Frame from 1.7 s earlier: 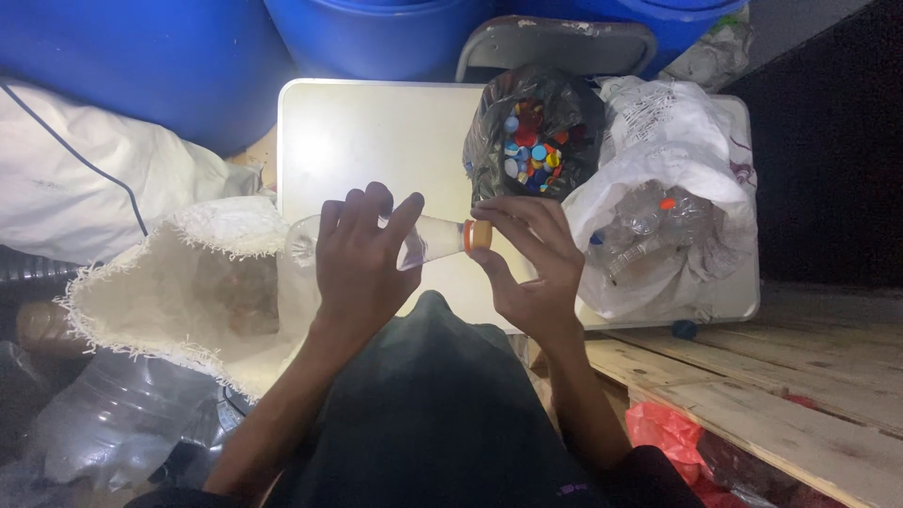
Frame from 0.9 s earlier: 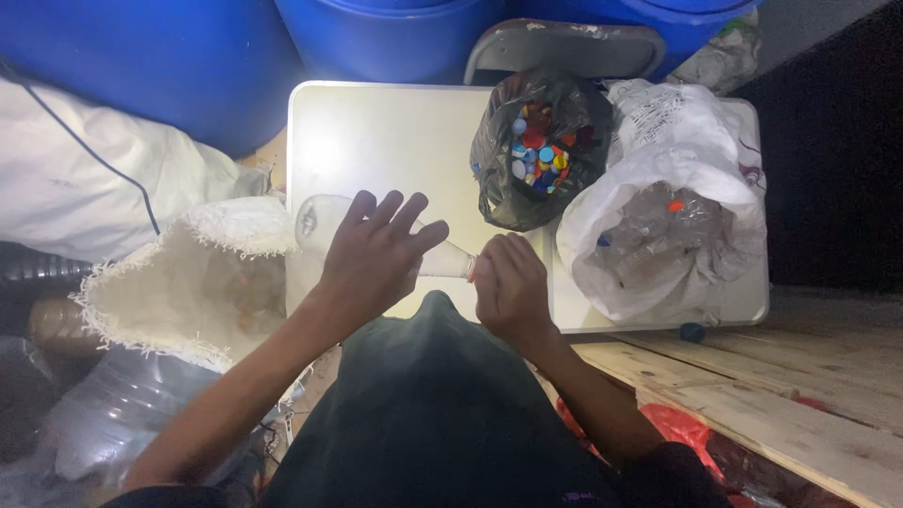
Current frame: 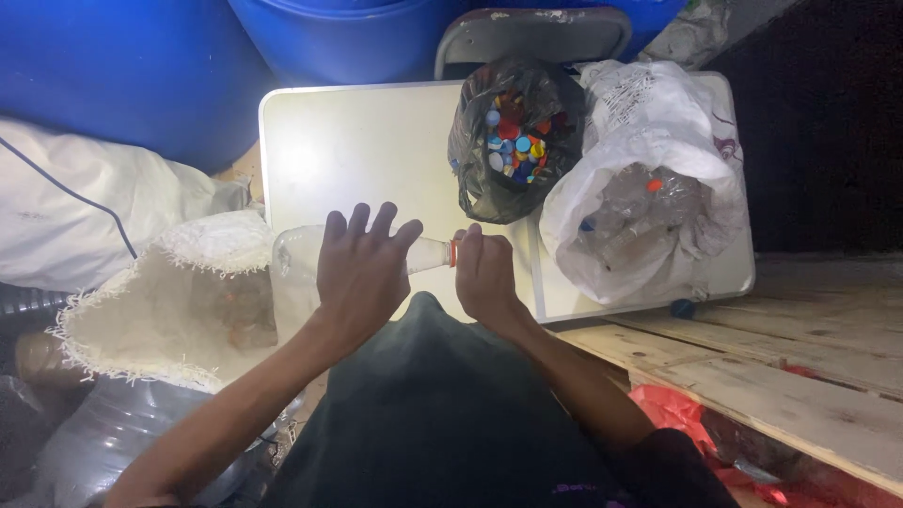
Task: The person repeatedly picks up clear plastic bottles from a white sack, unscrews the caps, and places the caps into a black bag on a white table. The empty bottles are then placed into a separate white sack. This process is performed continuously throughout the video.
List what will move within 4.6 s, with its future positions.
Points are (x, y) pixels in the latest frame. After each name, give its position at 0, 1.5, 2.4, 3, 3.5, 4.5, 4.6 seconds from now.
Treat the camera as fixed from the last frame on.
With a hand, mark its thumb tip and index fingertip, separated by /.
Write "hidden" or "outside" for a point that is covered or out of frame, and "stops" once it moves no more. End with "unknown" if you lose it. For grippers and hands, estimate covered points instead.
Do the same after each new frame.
clear plastic bottle with red neck ring: (364, 254) (419, 258) (634, 313) hidden hidden hidden hidden
orange bottle cap: (460, 253) hidden (622, 379) hidden hidden hidden hidden
white woven sack with printed markings: (646, 183) (646, 183) (685, 202) (680, 178) (668, 163) (648, 181) (648, 181)
left hand: (393, 258)/(410, 233) (445, 278)/(453, 264) (639, 190)/(627, 177) (629, 178)/(620, 178) (627, 188)/(630, 178) (422, 265)/(424, 254) (350, 268)/(353, 259)
right hand: (467, 236)/(464, 249) (505, 260)/(499, 278) (652, 366)/(646, 353) (661, 169)/(665, 164) (678, 164)/(687, 157) (478, 189)/(466, 184) (427, 219)/(413, 217)

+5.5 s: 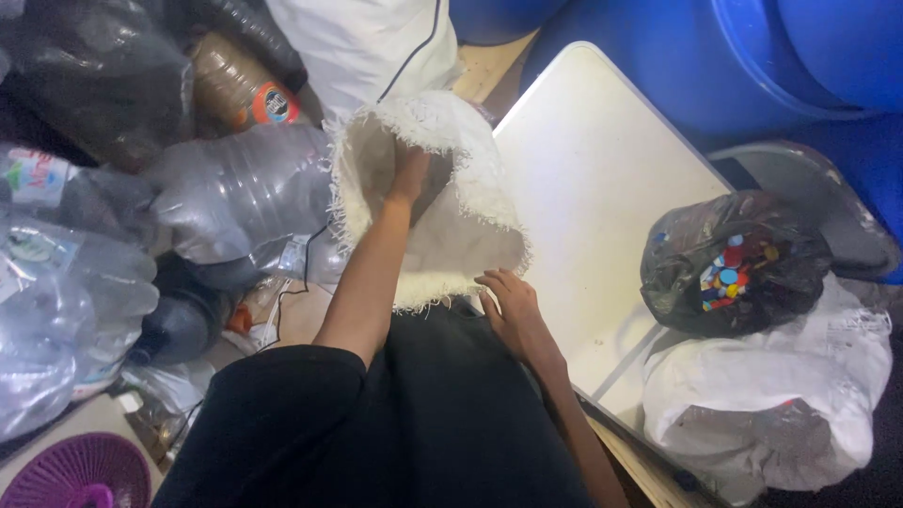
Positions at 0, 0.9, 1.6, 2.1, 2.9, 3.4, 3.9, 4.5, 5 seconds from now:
small clear plastic bottle: hidden (477, 243) (658, 342) (684, 345) (698, 345) (686, 350) (663, 347) (666, 358) (633, 353)
translucent gray bottle cap: hidden hidden hidden (715, 331) (761, 358) (756, 385) (710, 391) (713, 405) hidden
left hand: (428, 148)/(423, 130) (515, 253)/(490, 229) (677, 376)/(670, 325) (696, 378)/(693, 336) (713, 374)/(709, 331) (704, 393)/(702, 351) (686, 377)/(705, 363) (676, 408)/(681, 375) (658, 392)/(667, 368)
right hand: (481, 296)/(477, 280) (497, 292)/(517, 251) (698, 367)/(697, 356) (707, 324)/(721, 322) (748, 362)/(759, 343) (748, 397)/(765, 375) (728, 392)/(721, 385) (724, 395)/(721, 409) (691, 378)/(661, 394)

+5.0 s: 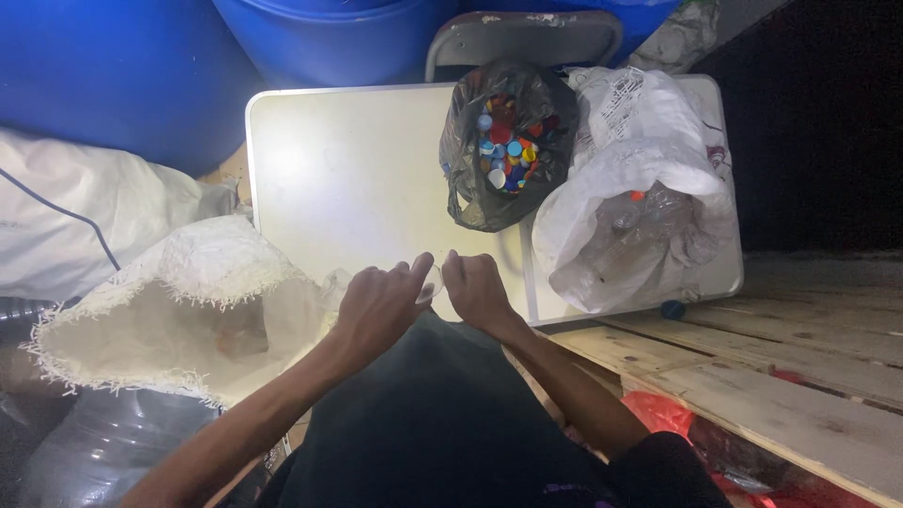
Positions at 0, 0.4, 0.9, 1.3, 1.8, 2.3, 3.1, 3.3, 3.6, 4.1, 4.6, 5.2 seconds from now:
small clear plastic bottle: (384, 286) (386, 275) (383, 276) (386, 272) (403, 248) (406, 251) (412, 252) (418, 254) (460, 249) (640, 297) (647, 239) hidden
translucent gray bottle cap: hidden hidden hidden hidden (428, 230) (423, 230) (441, 278) (447, 282) (465, 233) (681, 268) hidden hidden
left hand: (430, 292)/(416, 270) (424, 285)/(423, 260) (434, 291)/(425, 266) (423, 277)/(416, 266) (445, 268)/(430, 238) (447, 272)/(437, 243) (470, 300)/(464, 254) (473, 301)/(467, 256) (509, 274)/(495, 223) (658, 286)/(651, 217) (618, 201)/(608, 199) (577, 220)/(578, 199)
right hand: (447, 254)/(453, 283) (449, 262)/(454, 274) (453, 252)/(456, 278) (452, 248)/(447, 269) (519, 201)/(492, 249) (495, 205)/(478, 248) (476, 229)/(467, 254) (466, 239)/(458, 234) (449, 296)/(465, 226) (589, 323)/(613, 304) (624, 251)/(645, 244) (596, 193)/(637, 189)

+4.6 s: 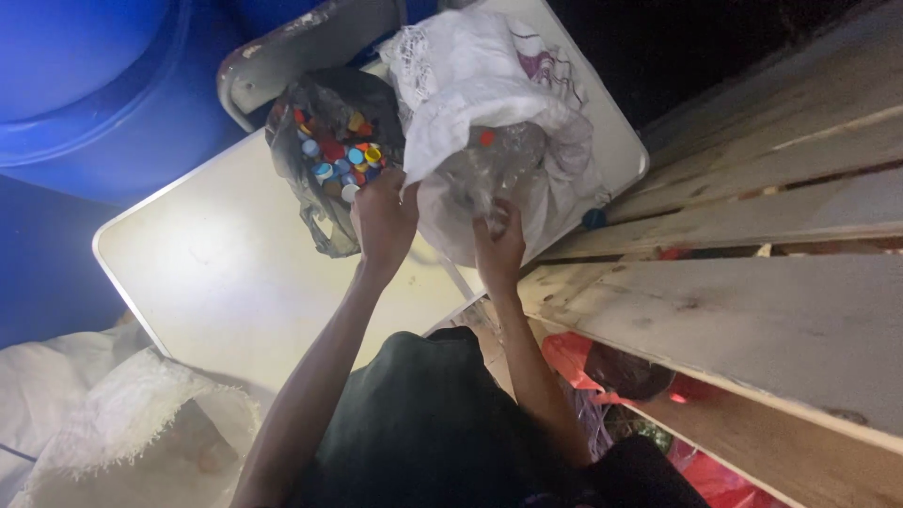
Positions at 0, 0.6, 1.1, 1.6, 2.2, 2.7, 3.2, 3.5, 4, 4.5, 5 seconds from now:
clear plastic bottle with orange neck ring: hidden hidden hidden hidden hidden hidden outside (178, 428) (261, 328) (260, 308) (257, 334)
white bottle cap: (350, 192) (350, 192) (350, 192) (350, 192) (350, 192) (350, 192) (350, 192) (350, 192) (350, 185) (315, 223) (279, 292)
white woven sack with frayed rim: (148, 437) (148, 437) (148, 437) (148, 437) (176, 450) (161, 480) (123, 479) stops
left hand: (415, 182)/(407, 184) (378, 225)/(371, 203) (139, 458)/(147, 446) (210, 451)/(197, 480) (225, 443)/(204, 460) (218, 480)/(201, 492) outside (180, 435)/(167, 408) (290, 323)/(269, 299) (289, 300)/(266, 284) (290, 337)/(266, 306)
right hand: (476, 213)/(494, 195) (434, 166)/(471, 141) (301, 327)/(288, 325) (213, 442)/(204, 454) outside (228, 465)/(201, 455) outside/(139, 499) (226, 434)/(211, 425) (337, 186)/(341, 172) (307, 228)/(300, 213) (267, 317)/(247, 292)

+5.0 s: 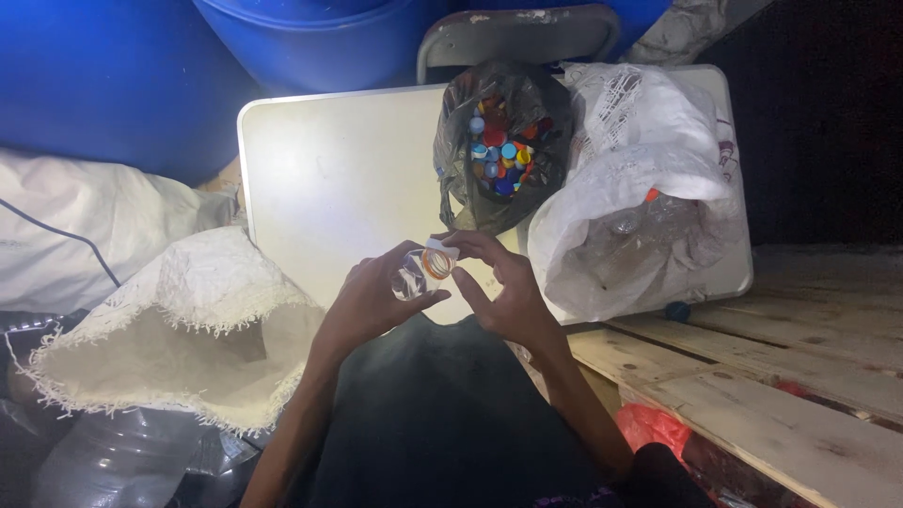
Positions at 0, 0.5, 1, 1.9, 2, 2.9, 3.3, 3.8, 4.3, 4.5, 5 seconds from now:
clear plastic bottle with orange neck ring: (412, 278) (396, 280) (397, 290) (384, 310) (382, 312) (359, 292) (382, 318) (384, 321) (367, 304) (357, 301) (352, 296)
white bottle cap: (443, 250) (431, 250) (432, 270) (425, 309) (424, 313) (400, 294) (406, 335) (399, 320) (399, 303) (404, 289) (396, 277)
left hand: (446, 296)/(426, 256) (437, 300)/(417, 262) (430, 317)/(412, 261) (413, 332)/(410, 278) (412, 340)/(412, 285) (392, 273)/(366, 245) (408, 346)/(409, 278) (412, 355)/(417, 275) (401, 347)/(394, 263) (396, 334)/(386, 267) (384, 318)/(369, 272)
right hand: (453, 272)/(445, 241) (440, 278)/(451, 270) (437, 295)/(436, 259) (396, 340)/(434, 291) (391, 336)/(432, 297) (358, 295)/(415, 302) (364, 395)/(335, 326) (331, 388)/(314, 371) (375, 366)/(335, 286) (384, 323)/(367, 271) (387, 273)/(386, 250)

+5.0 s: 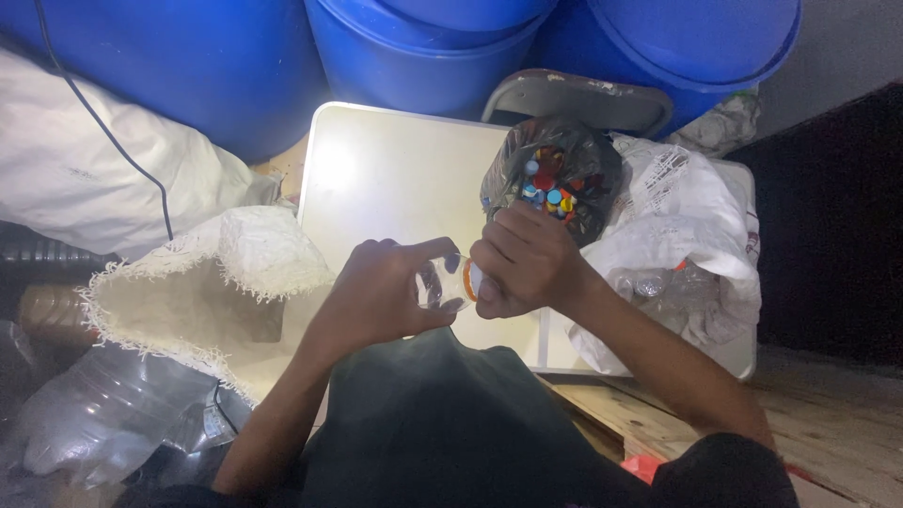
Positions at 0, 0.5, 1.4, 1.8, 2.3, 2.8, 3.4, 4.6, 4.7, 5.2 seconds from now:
clear plastic bottle with orange neck ring: (439, 285) (468, 275) (669, 346) hidden hidden hidden hidden hidden hidden hidden
white bottle cap: (477, 279) (509, 274) (704, 313) hidden hidden hidden hidden hidden hidden hidden
white woven sack with printed markings: (670, 254) (670, 254) (756, 286) (789, 294) (804, 300) (802, 289) (786, 291) (750, 282) stops
left hand: (462, 312)/(459, 268) (477, 288)/(477, 248) (710, 281)/(741, 241) (771, 251)/(792, 247) (820, 217)/(835, 211) (802, 239)/(822, 235) (788, 236)/(800, 229) (700, 290)/(722, 254) (634, 284)/(647, 250) (329, 303)/(330, 291)
right hand: (486, 270)/(488, 250) (514, 257)/(515, 256) (659, 365)/(668, 360) (754, 281)/(765, 286) (754, 245)/(779, 240) (707, 265)/(748, 272) (665, 331)/(711, 341) (725, 315)/(739, 316) (701, 326)/(721, 326) (485, 277)/(475, 253)

